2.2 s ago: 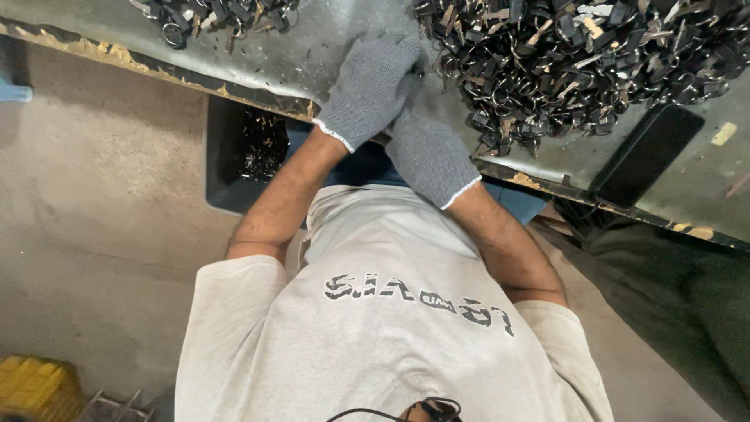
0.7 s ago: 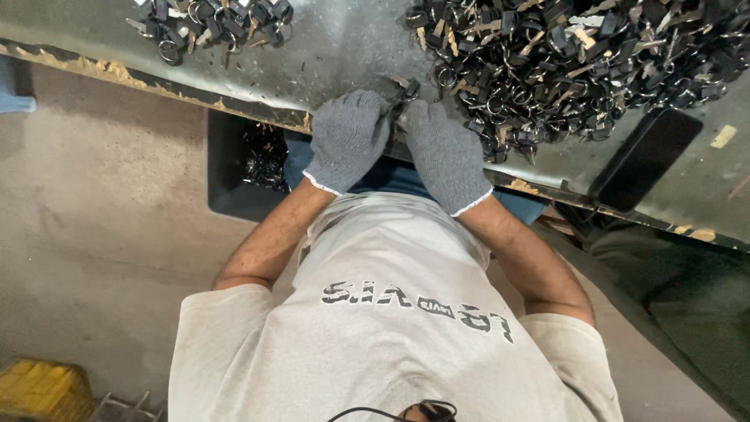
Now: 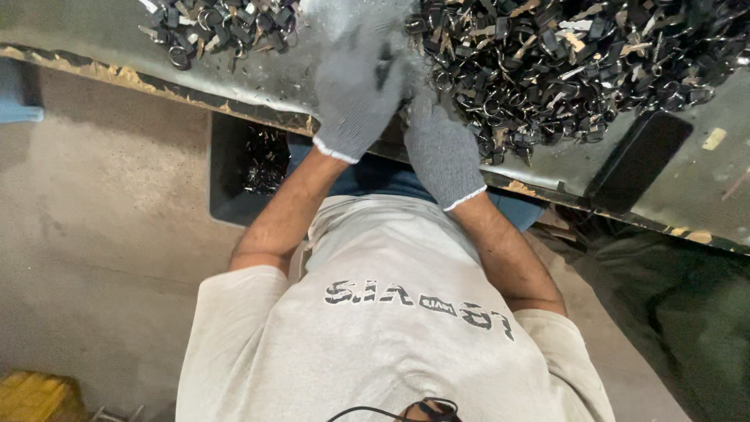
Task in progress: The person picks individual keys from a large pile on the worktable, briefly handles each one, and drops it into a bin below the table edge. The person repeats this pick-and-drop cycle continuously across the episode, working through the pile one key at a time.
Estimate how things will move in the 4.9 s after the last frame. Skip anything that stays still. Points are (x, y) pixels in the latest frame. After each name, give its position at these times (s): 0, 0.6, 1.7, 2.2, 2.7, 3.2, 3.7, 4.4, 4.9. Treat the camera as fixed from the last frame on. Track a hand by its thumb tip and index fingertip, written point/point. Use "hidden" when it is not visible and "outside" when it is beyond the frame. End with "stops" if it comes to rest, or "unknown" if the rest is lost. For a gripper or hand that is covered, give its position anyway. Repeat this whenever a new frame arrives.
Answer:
black-headed keys on ring: hidden (408, 99) (407, 99) (400, 89) (402, 92) (393, 84) (401, 79) (404, 95) (404, 98)
left hand: (402, 57)/(389, 31) (392, 106)/(391, 66) (399, 86)/(421, 68) (382, 104)/(382, 89) (387, 106)/(383, 90) (383, 109)/(387, 92) (383, 119)/(393, 93) (385, 109)/(382, 93) (387, 118)/(391, 93)
right hand: (406, 124)/(423, 103) (407, 139)/(426, 101) (396, 147)/(412, 129) (400, 117)/(412, 102) (407, 121)/(421, 103) (408, 109)/(419, 95) (402, 121)/(414, 109) (410, 137)/(424, 118) (406, 122)/(429, 89)

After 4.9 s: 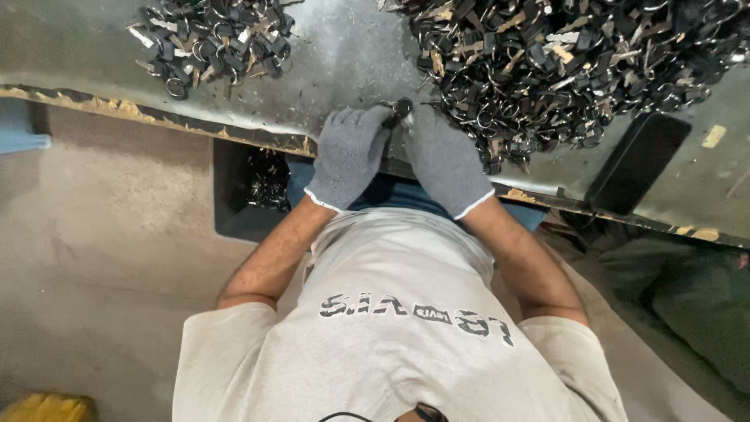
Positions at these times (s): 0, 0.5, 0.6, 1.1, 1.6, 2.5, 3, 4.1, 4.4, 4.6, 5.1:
black-headed keys on ring: (400, 111) (297, 21) (297, 21) (297, 21) (297, 21) hidden hidden hidden hidden hidden hidden
left hand: (384, 131)/(387, 107) (398, 77)/(422, 48) (407, 98)/(412, 69) (419, 120)/(415, 105) (428, 82)/(416, 73) (382, 122)/(385, 109) (380, 124)/(385, 110) (389, 118)/(379, 96) (387, 121)/(375, 99) (380, 123)/(379, 108) (384, 126)/(383, 114)
right hand: (403, 134)/(424, 100) (400, 141)/(418, 106) (403, 147)/(419, 117) (406, 146)/(424, 129) (399, 132)/(411, 108) (401, 127)/(415, 119) (407, 126)/(416, 116) (399, 144)/(412, 109) (399, 144)/(416, 108) (393, 134)/(407, 113) (398, 135)/(417, 97)

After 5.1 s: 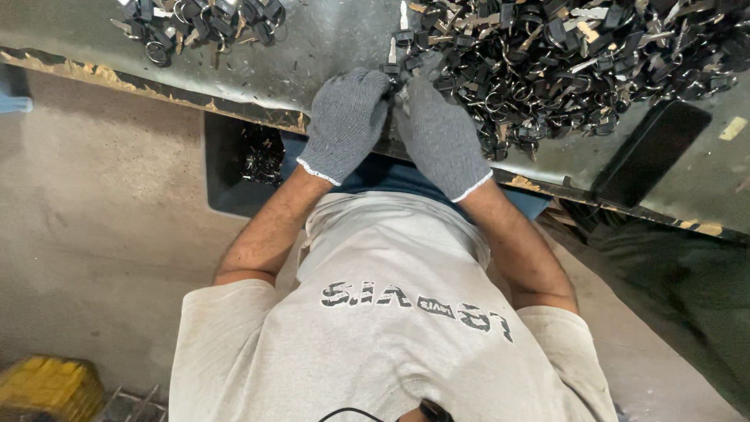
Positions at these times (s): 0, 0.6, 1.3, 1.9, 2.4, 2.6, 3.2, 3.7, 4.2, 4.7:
black-headed keys on ring: (394, 70) (391, 68) (400, 73) (396, 69) (399, 90) (397, 84) (390, 78) (397, 78) (392, 70) hidden
left hand: (385, 103)/(384, 90) (383, 107)/(392, 79) (383, 99)/(387, 85) (376, 106)/(391, 82) (381, 106)/(369, 101) (386, 115)/(378, 109) (382, 97)/(385, 71) (381, 122)/(381, 113) (378, 100)/(367, 102) (412, 75)/(406, 57)
right hand: (399, 113)/(421, 73) (408, 111)/(412, 87) (406, 112)/(424, 70) (391, 113)/(402, 91) (406, 120)/(419, 109) (405, 110)/(415, 107) (408, 122)/(422, 95) (399, 117)/(413, 110) (394, 110)/(406, 79) (415, 125)/(429, 91)

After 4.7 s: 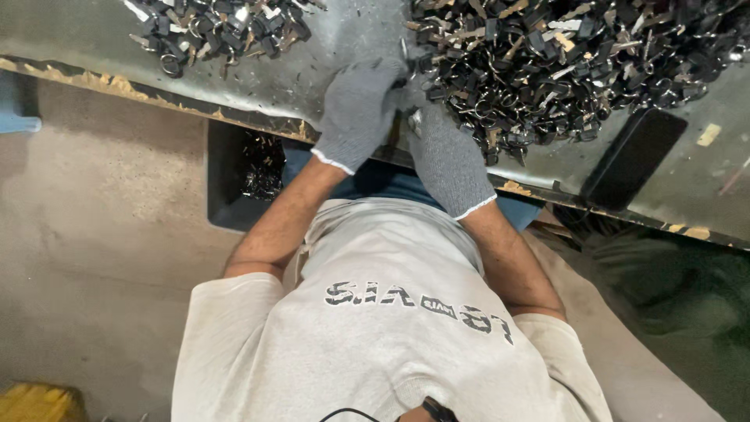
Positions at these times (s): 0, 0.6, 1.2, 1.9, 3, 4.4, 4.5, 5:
black-headed keys on ring: (410, 68) (406, 74) (397, 81) (403, 101) (378, 88) (410, 90) (409, 92) (406, 108)
left hand: (408, 88)/(401, 72) (383, 110)/(390, 91) (382, 106)/(386, 88) (383, 113)/(376, 107) (382, 115)/(384, 100) (387, 115)/(393, 97) (389, 113)/(388, 103) (394, 135)/(390, 113)
right hand: (411, 136)/(424, 104) (408, 116)/(421, 81) (405, 111)/(417, 87) (406, 136)/(420, 112) (406, 121)/(418, 110) (413, 121)/(420, 111) (409, 124)/(419, 111) (410, 132)/(424, 107)

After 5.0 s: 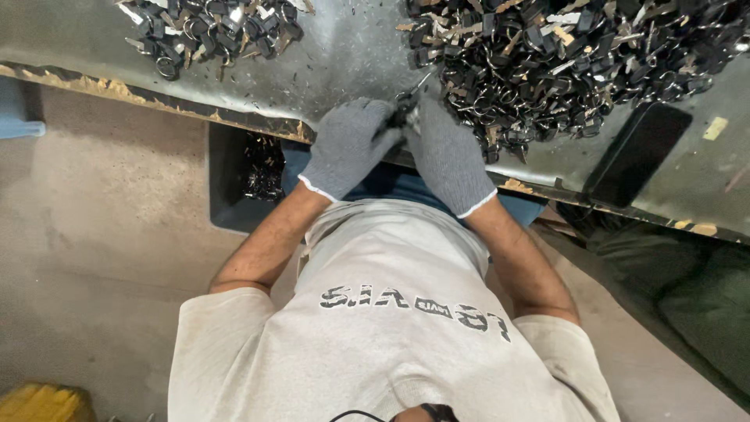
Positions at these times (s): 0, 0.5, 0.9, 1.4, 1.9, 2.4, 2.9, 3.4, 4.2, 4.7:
black-headed keys on ring: hidden (412, 92) (401, 87) (397, 91) (399, 87) (397, 88) (398, 101) (399, 96) (304, 38) (304, 38)
left hand: (394, 134)/(389, 111) (401, 106)/(397, 75) (384, 112)/(377, 101) (386, 112)/(383, 96) (383, 111)/(383, 82) (379, 114)/(390, 88) (386, 122)/(378, 118) (387, 122)/(381, 117) (372, 63)/(378, 55) (411, 114)/(411, 92)
right hand: (409, 130)/(423, 105) (412, 141)/(428, 118) (395, 123)/(408, 100) (407, 128)/(421, 93) (402, 122)/(414, 83) (395, 124)/(407, 101) (411, 133)/(421, 118) (401, 126)/(419, 89) (400, 133)/(414, 99) (397, 160)/(411, 134)

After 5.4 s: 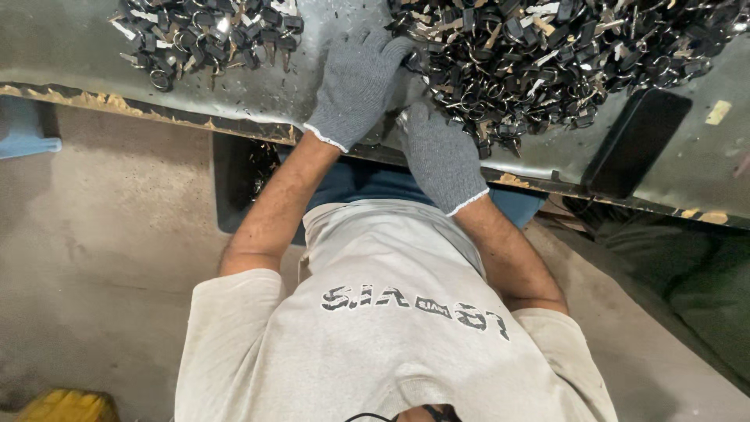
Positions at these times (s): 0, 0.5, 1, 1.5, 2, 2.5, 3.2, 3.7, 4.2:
black-headed keys on ring: (416, 61) (387, 99) (388, 83) (401, 89) hidden hidden hidden hidden hidden
left hand: (395, 71)/(405, 41) (384, 112)/(375, 78) (380, 112)/(379, 98) (381, 113)/(381, 102) (397, 84)/(419, 57) (380, 108)/(383, 89) (377, 109)/(380, 95) (381, 109)/(384, 95) (378, 121)/(392, 94)
right hand: (401, 139)/(419, 116) (400, 138)/(416, 114) (395, 125)/(413, 97) (403, 118)/(418, 97) (396, 149)/(409, 128) (395, 121)/(412, 76) (405, 120)/(421, 92) (404, 117)/(418, 100) (399, 129)/(407, 113)

